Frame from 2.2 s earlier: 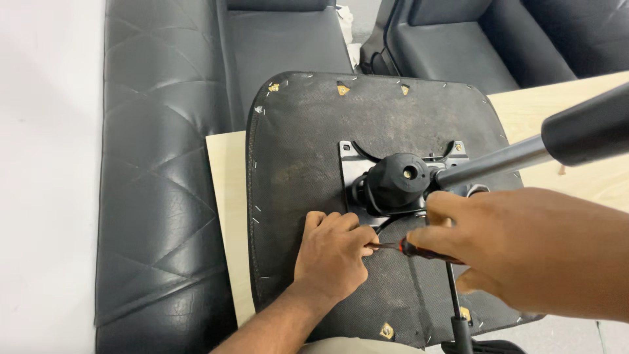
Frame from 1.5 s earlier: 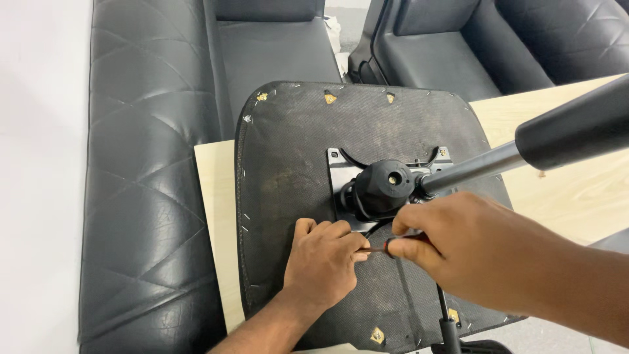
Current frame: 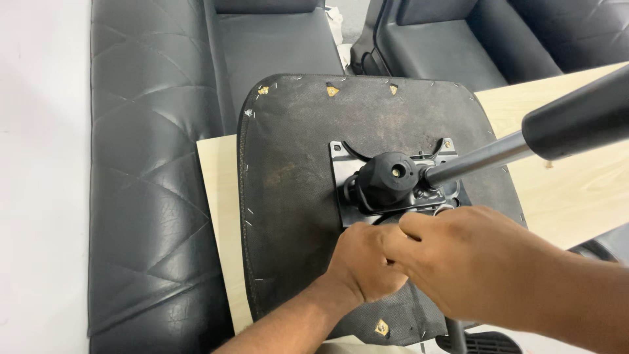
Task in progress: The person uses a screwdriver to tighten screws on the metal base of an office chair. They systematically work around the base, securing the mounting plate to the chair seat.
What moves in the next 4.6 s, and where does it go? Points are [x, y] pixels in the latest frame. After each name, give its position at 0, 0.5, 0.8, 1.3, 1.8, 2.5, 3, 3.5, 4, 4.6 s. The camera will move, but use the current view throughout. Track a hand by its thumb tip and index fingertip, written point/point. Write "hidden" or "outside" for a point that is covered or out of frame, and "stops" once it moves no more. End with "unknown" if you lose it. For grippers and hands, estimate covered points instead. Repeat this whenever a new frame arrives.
red and black screwdriver: [392, 263] hidden hidden hidden hidden hidden hidden hidden [423, 254] [418, 258]
left hand: [410, 260]/[408, 252] [449, 260]/[442, 237] [456, 267]/[456, 238] [459, 264]/[456, 246] [455, 255]/[447, 245] [449, 267]/[448, 258] [461, 265]/[446, 259] [451, 268]/[451, 262] [388, 261]/[377, 247] [368, 259]/[364, 261]
right hand: [420, 273]/[418, 267] [386, 279]/[376, 240] [387, 278]/[378, 239] [385, 273]/[385, 242] [365, 254]/[375, 227] [365, 249]/[379, 221] [377, 252]/[389, 233] [385, 264]/[394, 217] [481, 284]/[463, 242] [432, 281]/[420, 245]

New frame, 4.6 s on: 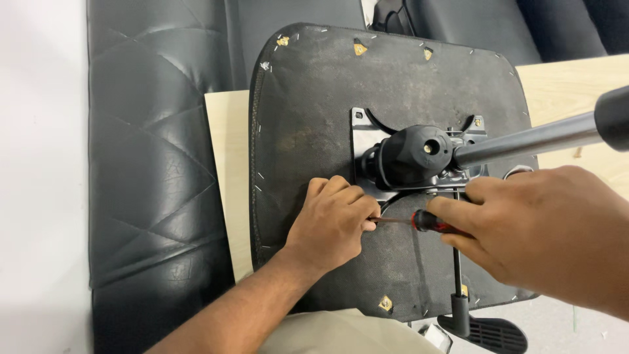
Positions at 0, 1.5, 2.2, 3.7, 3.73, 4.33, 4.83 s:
red and black screwdriver: [430, 221] [425, 228] [457, 236] [379, 76] [381, 78] [396, 80] [386, 124]
small metal screw: hidden [352, 217] [373, 249] stops
left hand: [375, 217]/[372, 220] [357, 228]/[338, 223] [404, 146]/[416, 120] [376, 98]/[392, 76] [375, 101]/[389, 80] [380, 97]/[388, 88] [372, 128]/[381, 116]
right hand: [444, 245]/[434, 209] [443, 254]/[440, 228] [474, 256]/[497, 231] [400, 71]/[412, 70] [402, 72]/[413, 71] [425, 95]/[428, 77] [395, 130]/[403, 109]

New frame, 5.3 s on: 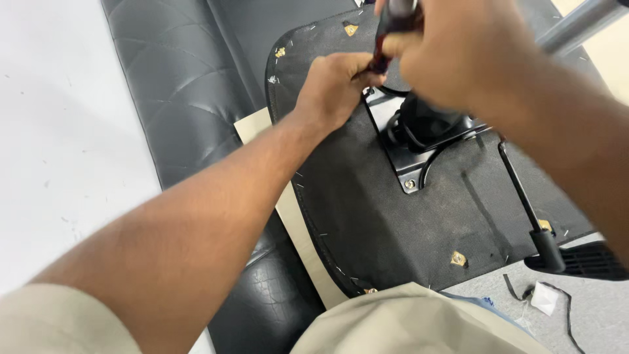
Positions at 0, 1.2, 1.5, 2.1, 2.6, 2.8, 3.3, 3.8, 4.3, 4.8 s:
red and black screwdriver: hidden [568, 121] [539, 161] [525, 174] [593, 203] [569, 216] [589, 196] [516, 212] [516, 157] [444, 215]
left hand: [381, 74]/[382, 69] [370, 156]/[372, 123] [404, 229]/[412, 195] [380, 170]/[388, 129] [415, 201]/[422, 159] [412, 207]/[421, 161] [394, 233]/[386, 221] [449, 230]/[450, 224] [364, 127]/[369, 108] [363, 140]/[367, 136]

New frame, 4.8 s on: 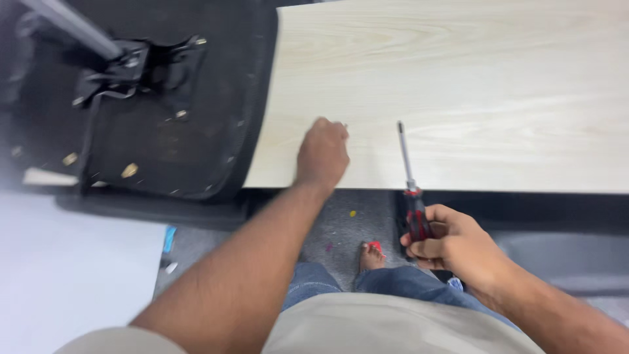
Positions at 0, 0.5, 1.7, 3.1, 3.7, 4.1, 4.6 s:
red and black screwdriver: [414, 202] [448, 195] [550, 197] [396, 94] [377, 89] [371, 110] [403, 88]
black office chair seat with metal base: [133, 84] [133, 84] [133, 84] [133, 84] [133, 84] [443, 141] [434, 172]
small metal screw: hidden hidden [461, 219] [368, 106] [365, 116] [364, 137] [340, 147]
left hand: [338, 141]/[342, 138] [366, 213]/[369, 211] [463, 217]/[460, 214] [361, 108]/[362, 103] [360, 121]/[361, 116] [358, 140]/[358, 136] [337, 141]/[337, 135]
right hand: [410, 243]/[407, 226] [447, 248]/[445, 225] [576, 246]/[567, 236] [414, 98]/[428, 76] [407, 80]/[414, 70] [404, 94]/[410, 86] [435, 82]/[439, 64]

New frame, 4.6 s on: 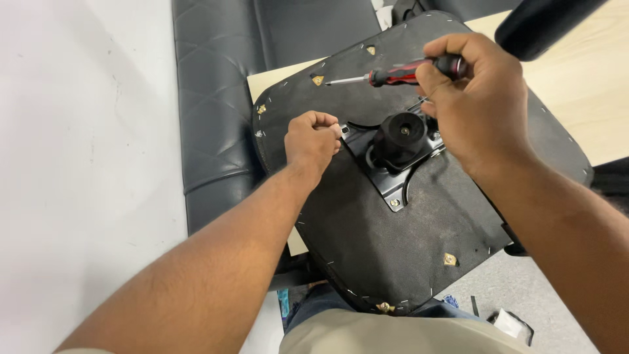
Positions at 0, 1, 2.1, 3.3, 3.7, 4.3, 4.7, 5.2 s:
red and black screwdriver: [395, 76] [375, 81] [366, 85] [346, 74] [345, 71] [352, 75] [345, 73] [332, 72]
black office chair seat with metal base: [418, 157] [394, 158] stops
right hand: [421, 72]/[425, 59] [399, 61]/[399, 49] [386, 63]/[382, 43] [343, 31]/[364, 32] [346, 27]/[360, 24] [351, 44]/[355, 38] [332, 40]/[335, 11] [313, 52]/[314, 28]

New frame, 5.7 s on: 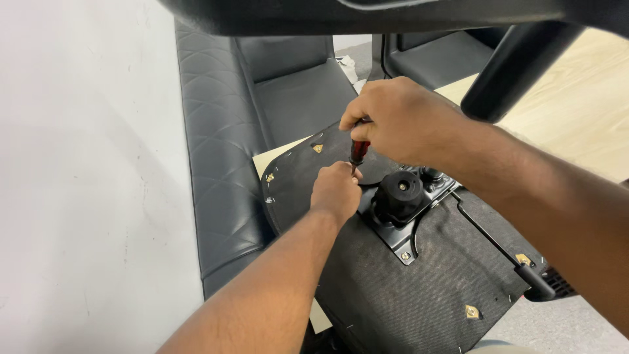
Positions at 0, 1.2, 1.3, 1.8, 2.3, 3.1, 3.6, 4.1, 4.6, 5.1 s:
red and black screwdriver: [359, 150] [370, 140] [368, 138] [366, 131] [355, 141] [371, 136] [364, 138] [363, 133] [364, 135] [363, 140]
right hand: [349, 132]/[345, 120] [366, 119]/[372, 108] [372, 121]/[368, 106] [370, 102]/[379, 96] [355, 116]/[363, 98] [384, 107]/[379, 96] [360, 115]/[369, 101] [369, 110]/[385, 93] [367, 115]/[372, 94] [358, 117]/[372, 105]

